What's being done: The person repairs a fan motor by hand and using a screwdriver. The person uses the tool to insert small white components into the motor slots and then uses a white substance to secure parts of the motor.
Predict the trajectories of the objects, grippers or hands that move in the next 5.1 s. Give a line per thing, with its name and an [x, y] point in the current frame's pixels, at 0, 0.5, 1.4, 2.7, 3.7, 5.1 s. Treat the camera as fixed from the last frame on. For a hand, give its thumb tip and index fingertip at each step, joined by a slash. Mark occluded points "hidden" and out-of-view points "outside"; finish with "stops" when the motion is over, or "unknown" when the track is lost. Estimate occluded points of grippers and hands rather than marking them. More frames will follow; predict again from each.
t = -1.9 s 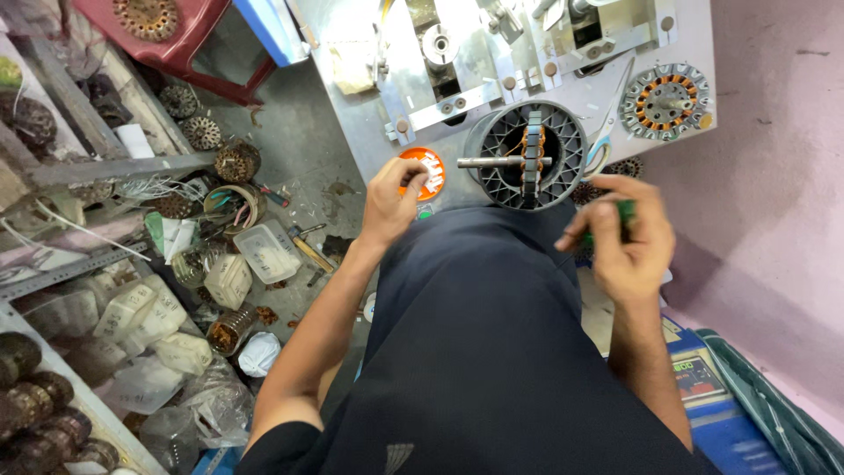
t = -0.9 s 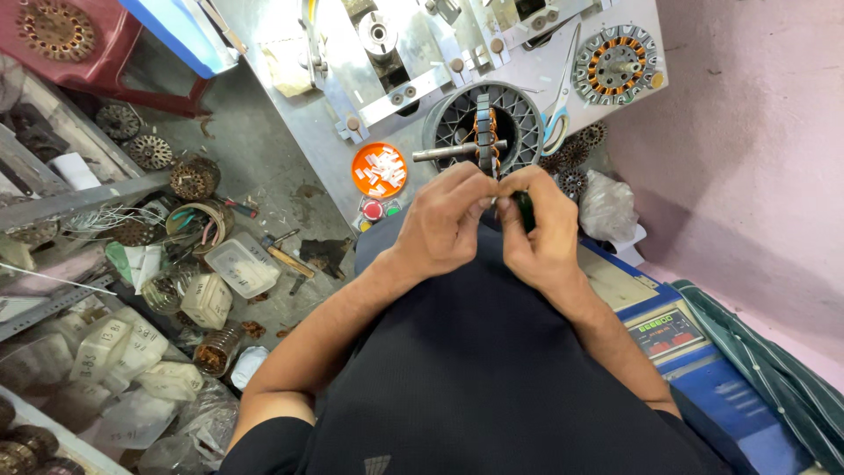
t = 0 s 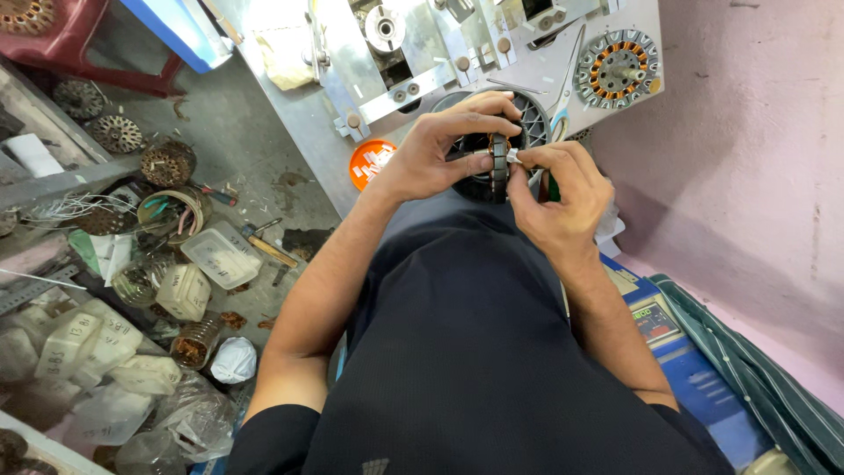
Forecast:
green-handled screwdriver: [550, 187] [542, 188] [559, 145] [558, 146] [546, 221] [566, 162]
left hand: [494, 167]/[513, 133] [493, 165]/[509, 133] [491, 166]/[511, 132] [492, 176]/[509, 98] [494, 170]/[516, 121] [482, 153]/[490, 114]
right hand: [518, 162]/[525, 155] [513, 160]/[520, 154] [517, 164]/[521, 149] [535, 160]/[545, 110] [526, 196]/[571, 236] [542, 163]/[599, 154]

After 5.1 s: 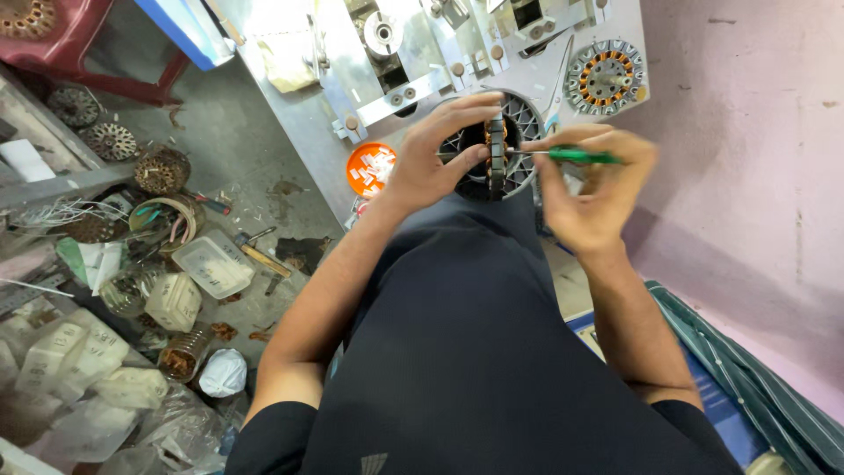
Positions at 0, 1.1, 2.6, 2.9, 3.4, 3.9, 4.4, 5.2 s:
green-handled screwdriver: [564, 154] [570, 229] [557, 189] [550, 188] [542, 187] [534, 190] [566, 161] [565, 157]
left hand: [483, 149]/[491, 110] [390, 174]/[384, 169] [490, 160]/[489, 130] [493, 168]/[519, 124] [495, 171]/[511, 135] [493, 161]/[512, 135] [495, 173]/[512, 134] [488, 183]/[516, 137]
right hand: [541, 157]/[596, 145] [567, 182]/[549, 174] [533, 165]/[537, 159] [520, 169]/[527, 156] [518, 167]/[526, 158] [512, 168]/[518, 162] [521, 173]/[520, 154] [519, 171]/[526, 157]

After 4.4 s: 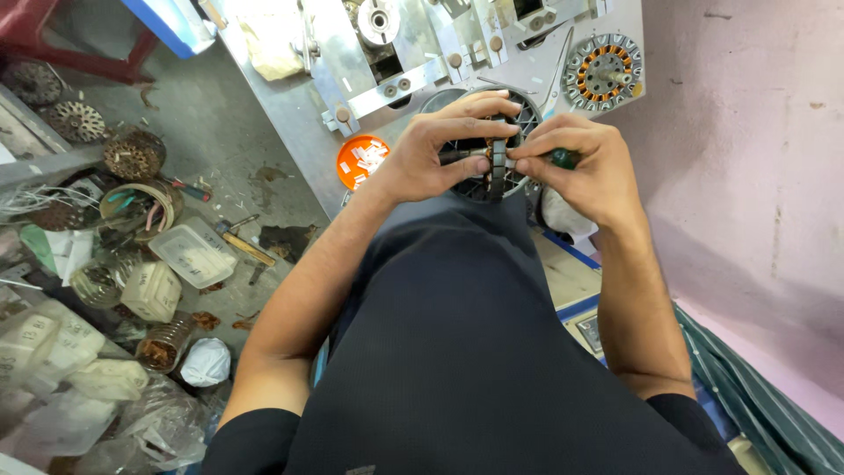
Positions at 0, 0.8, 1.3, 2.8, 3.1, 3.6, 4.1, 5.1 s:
green-handled screwdriver: [563, 160] [561, 155] [587, 160] [572, 151] [571, 121] [653, 177] [596, 180] [587, 198]
left hand: [491, 171]/[510, 131] [483, 181]/[514, 134] [509, 208]/[519, 103] [486, 158]/[510, 124] [494, 159]/[512, 123] [396, 150]/[391, 138] [354, 177]/[347, 166] [386, 167]/[385, 161]
right hand: [516, 170]/[517, 150] [513, 167]/[522, 153] [601, 146]/[622, 126] [546, 150]/[613, 128] [543, 133]/[600, 107] [616, 159]/[700, 176] [570, 172]/[633, 164] [559, 192]/[616, 152]

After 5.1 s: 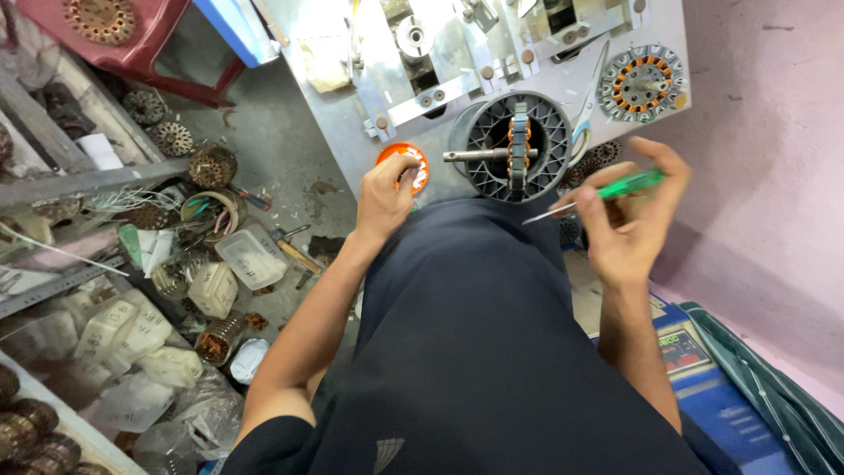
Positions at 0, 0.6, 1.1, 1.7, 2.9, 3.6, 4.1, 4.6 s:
green-handled screwdriver: [607, 193] [558, 216] [569, 207] [564, 196] [582, 164] [585, 149] [598, 169] [608, 185]
small white slot insert: hidden [507, 195] [529, 171] [526, 158] [525, 165] hidden hidden hidden
left hand: [418, 168]/[416, 163] [501, 196]/[497, 186] [508, 173]/[507, 154] [508, 167]/[524, 133] [509, 164]/[526, 132] [509, 180]/[530, 135] [523, 212]/[539, 114] [531, 199]/[545, 112]
right hand: [578, 188]/[635, 146] [518, 199]/[523, 190] [539, 172]/[542, 168] [532, 163]/[539, 156] [533, 171]/[532, 154] [534, 171]/[544, 153] [587, 170]/[613, 134] [583, 178]/[662, 173]

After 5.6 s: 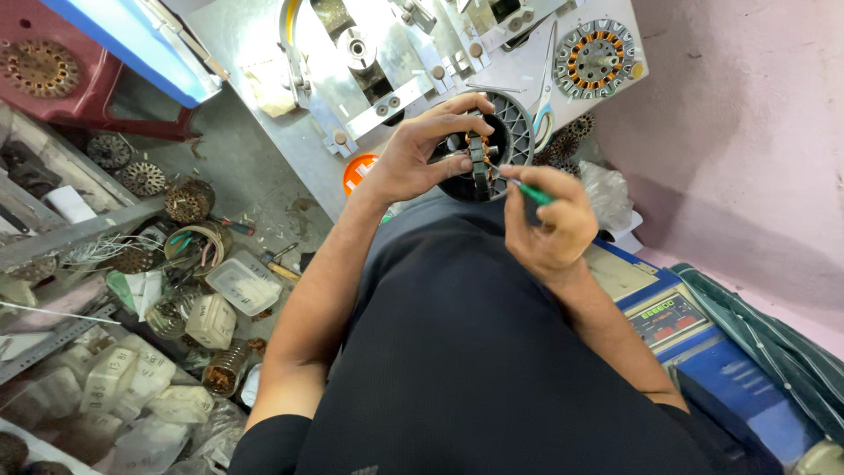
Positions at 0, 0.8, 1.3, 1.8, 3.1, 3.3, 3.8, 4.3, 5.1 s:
green-handled screwdriver: [530, 191] [552, 148] [528, 180] [595, 169] [567, 208] [528, 226] [521, 232] [536, 203] [536, 198]
small white slot insert: hidden hidden hidden hidden [393, 183] [444, 203] [486, 224] [502, 176] [497, 167]
left hand: [475, 172]/[488, 133] [471, 165]/[488, 133] [480, 168]/[495, 131] [365, 188]/[359, 179] [385, 184]/[384, 178] [433, 208]/[428, 198] [477, 222]/[478, 216] [473, 176]/[492, 128] [480, 177]/[487, 144]
right hand: [507, 178]/[545, 206] [537, 150]/[589, 138] [510, 171]/[540, 180] [570, 163]/[635, 150] [553, 182]/[545, 168] [485, 218]/[484, 199] [492, 219]/[497, 215] [509, 182]/[518, 174] [503, 173]/[511, 169]

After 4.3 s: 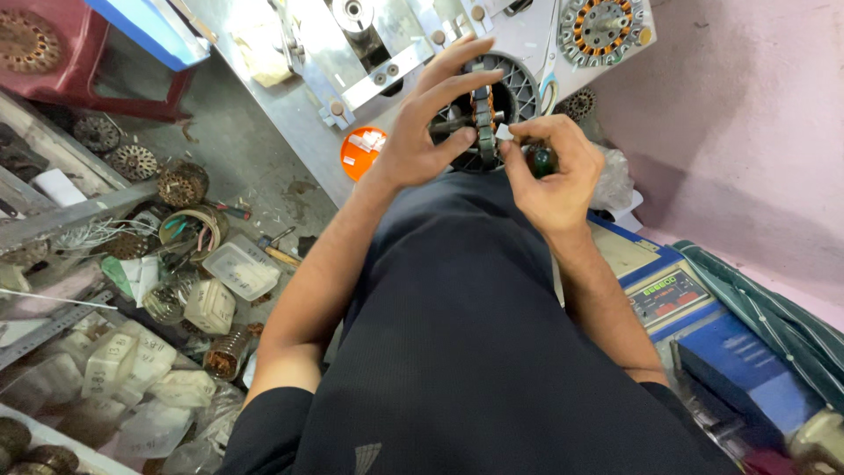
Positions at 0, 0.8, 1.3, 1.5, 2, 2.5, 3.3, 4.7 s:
green-handled screwdriver: [539, 160] [539, 155] [518, 154] [515, 152] [548, 111] [549, 104] [577, 107] [547, 166]
small white slot insert: [504, 132] [498, 122] [492, 124] [492, 120] [494, 129] hidden hidden hidden
left hand: [473, 131]/[494, 77] [480, 135]/[488, 97] [470, 132]/[487, 98] [471, 123]/[486, 96] [472, 135]/[486, 94] [474, 149]/[487, 103] [487, 163]/[478, 67] [503, 172]/[500, 70]
right hand: [511, 139]/[521, 128] [504, 129]/[513, 123] [497, 131]/[498, 126] [500, 133]/[498, 127] [502, 134]/[500, 117] [504, 130]/[508, 116] [582, 100]/[619, 68] [519, 156]/[588, 166]

